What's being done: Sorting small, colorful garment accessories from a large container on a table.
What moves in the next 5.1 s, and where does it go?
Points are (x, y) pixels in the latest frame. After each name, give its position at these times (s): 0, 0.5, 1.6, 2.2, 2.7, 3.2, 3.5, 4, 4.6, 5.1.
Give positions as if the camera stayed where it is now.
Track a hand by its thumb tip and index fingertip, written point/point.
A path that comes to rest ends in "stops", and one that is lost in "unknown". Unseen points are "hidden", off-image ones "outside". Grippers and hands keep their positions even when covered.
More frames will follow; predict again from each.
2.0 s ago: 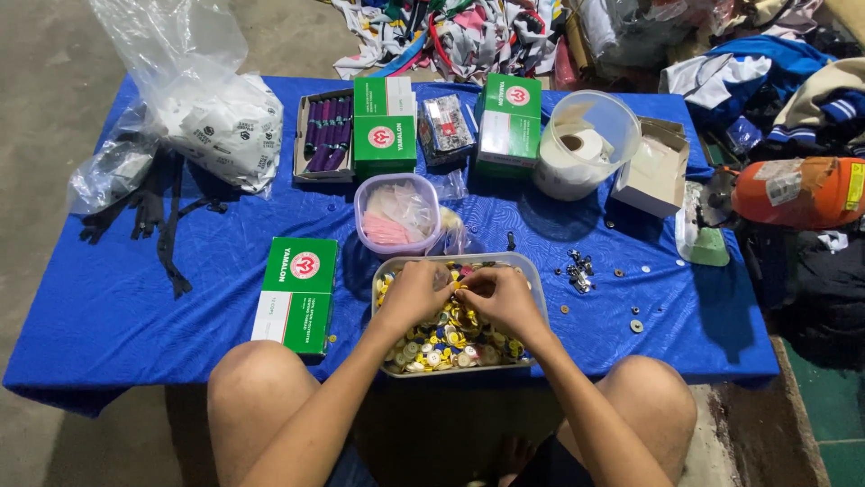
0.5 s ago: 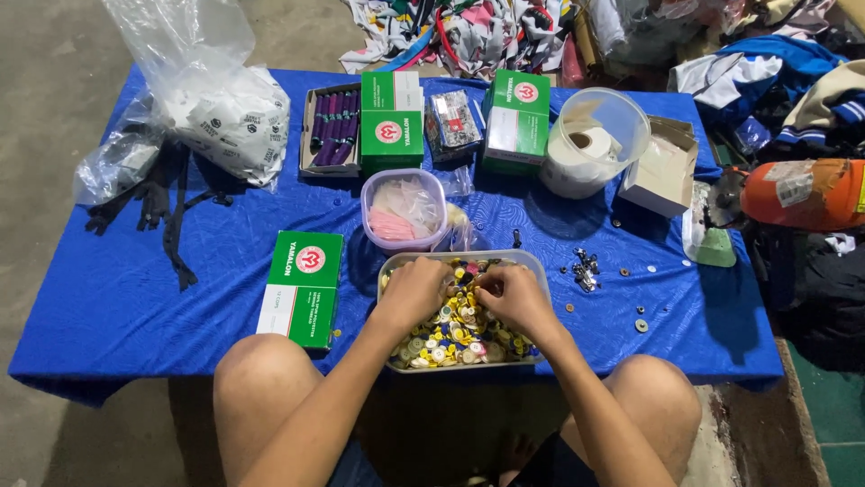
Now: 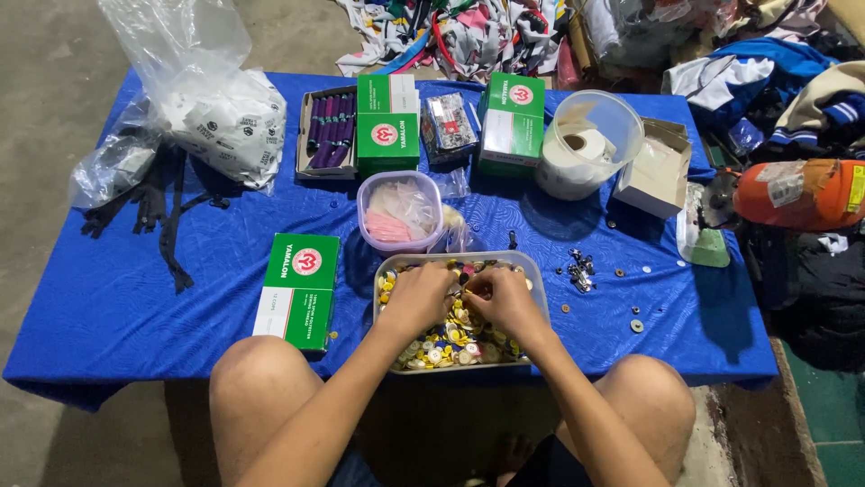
small clear plastic bag: (454, 283) (453, 274) (454, 275) (441, 270) (446, 280) (442, 273) (444, 270) stops
left hand: (451, 300)/(451, 289) (461, 286)/(459, 276) (468, 295)/(482, 260) (458, 284)/(445, 280) (456, 296)/(445, 286) (459, 290)/(455, 282) (460, 286)/(451, 279) (460, 287)/(450, 280) (464, 276)/(453, 282) (466, 285)/(459, 277)
right hand: (466, 299)/(465, 289) (464, 283)/(460, 278) (465, 279)/(452, 273) (468, 299)/(465, 294) (469, 301)/(456, 295) (466, 296)/(461, 283) (466, 295)/(468, 282) (469, 297)/(469, 284) (453, 296)/(456, 278) (464, 286)/(459, 272)

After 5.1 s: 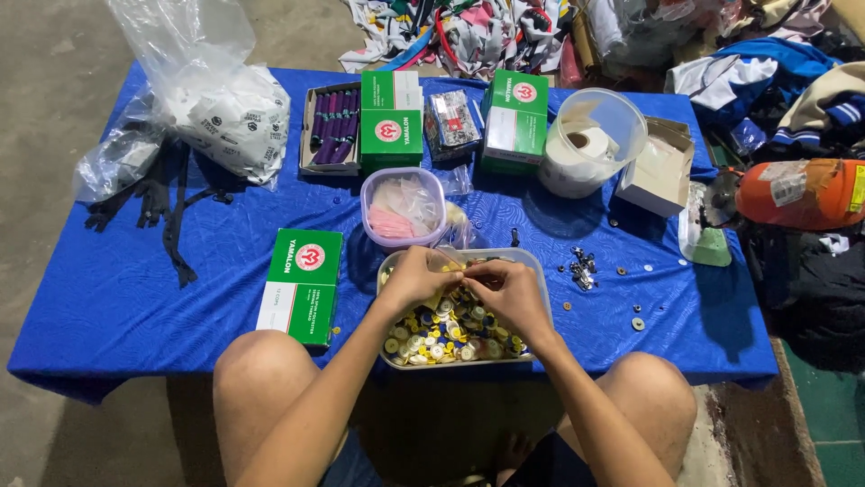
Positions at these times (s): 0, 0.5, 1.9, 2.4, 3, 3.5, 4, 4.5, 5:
small clear plastic bag: (447, 262) (454, 267) (455, 270) (452, 263) (455, 261) (464, 269) (444, 266) (453, 281) (450, 270)
left hand: (468, 282)/(461, 274) (474, 281)/(471, 273) (469, 288)/(470, 261) (471, 280)/(473, 265) (471, 278)/(466, 235) (486, 276)/(484, 281) (452, 281)/(439, 270) (447, 297)/(451, 290) (455, 279)/(460, 272)
right hand: (466, 283)/(461, 269) (480, 259)/(478, 251) (466, 274)/(463, 253) (492, 263)/(481, 251) (471, 275)/(467, 255) (482, 270)/(478, 269) (475, 277)/(474, 271) (458, 297)/(461, 288) (469, 277)/(468, 271)

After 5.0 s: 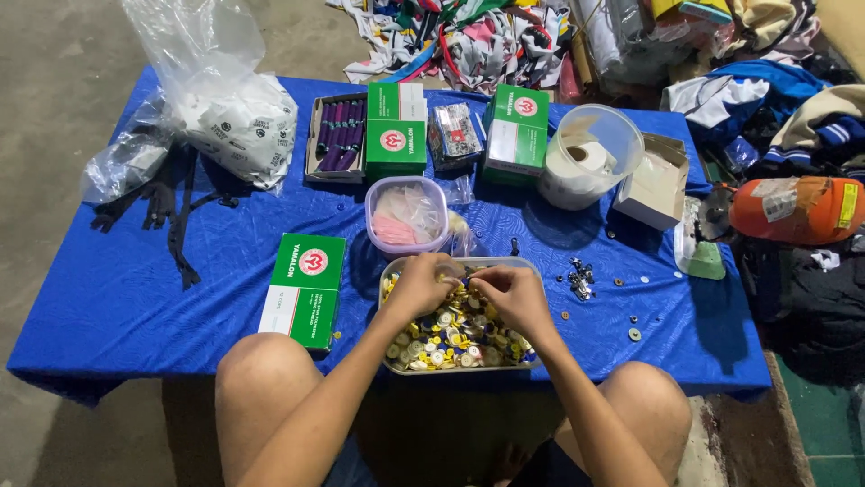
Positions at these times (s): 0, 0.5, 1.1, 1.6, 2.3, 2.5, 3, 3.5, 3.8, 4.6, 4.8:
left hand: (457, 285)/(462, 278) (463, 277)/(466, 263) (464, 286)/(470, 261) (464, 290)/(471, 259) (471, 285)/(453, 269) (465, 288)/(451, 273) (453, 286)/(442, 271) (450, 287)/(454, 277) (453, 287)/(458, 279) (468, 280)/(468, 266) (465, 274)/(465, 261)

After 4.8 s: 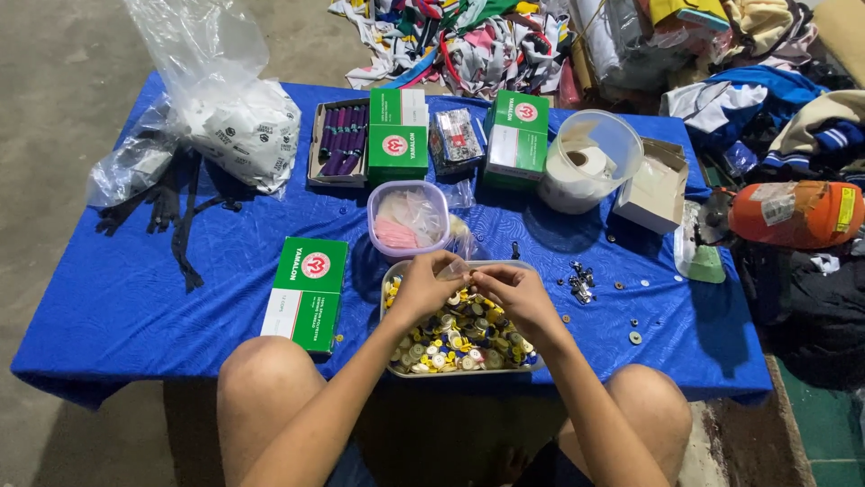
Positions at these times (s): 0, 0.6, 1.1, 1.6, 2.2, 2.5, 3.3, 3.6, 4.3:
small clear plastic bag: (456, 271) (442, 275) (449, 285) (447, 271) (447, 268) (443, 263) (447, 269) (440, 265) (441, 286)
left hand: (466, 279)/(466, 266) (449, 289)/(446, 272) (442, 297)/(446, 288) (463, 278)/(467, 269) (463, 275)/(464, 266) (460, 265)/(465, 257) (468, 257)/(476, 263) (459, 265)/(456, 262) (432, 297)/(433, 292)
right hand: (471, 274)/(469, 270) (477, 280)/(474, 266) (462, 295)/(457, 284) (468, 285)/(471, 271) (473, 278)/(471, 264) (477, 282)/(469, 270) (470, 292)/(459, 282) (478, 301)/(458, 291) (448, 311)/(443, 304)

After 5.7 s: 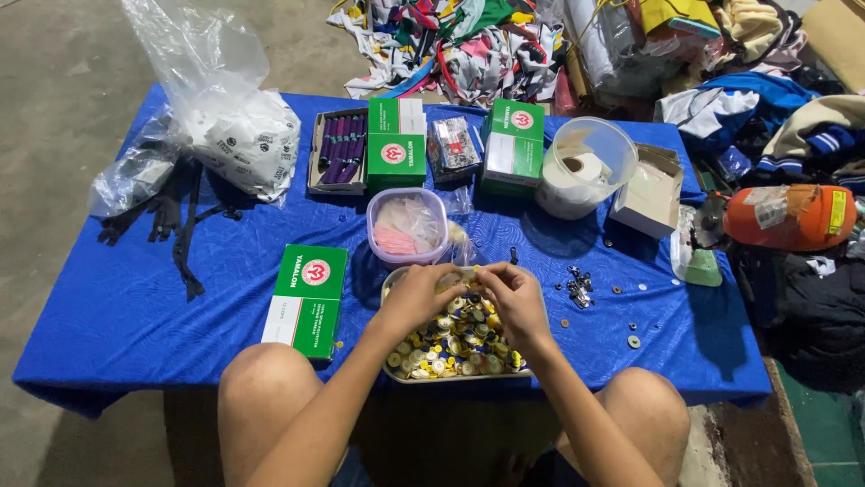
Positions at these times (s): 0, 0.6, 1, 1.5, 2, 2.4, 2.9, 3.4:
left hand: (464, 290)/(464, 277) (477, 314)/(457, 292) (474, 310)/(458, 295) (456, 315)/(454, 280) (460, 312)/(455, 282) (460, 305)/(458, 278) (482, 303)/(467, 269) (472, 281)/(451, 274)
right hand: (476, 269)/(471, 273) (478, 294)/(466, 279) (485, 295)/(478, 278) (475, 301)/(464, 277) (472, 298)/(455, 277) (473, 289)/(457, 274) (473, 284)/(457, 268) (480, 284)/(472, 285)

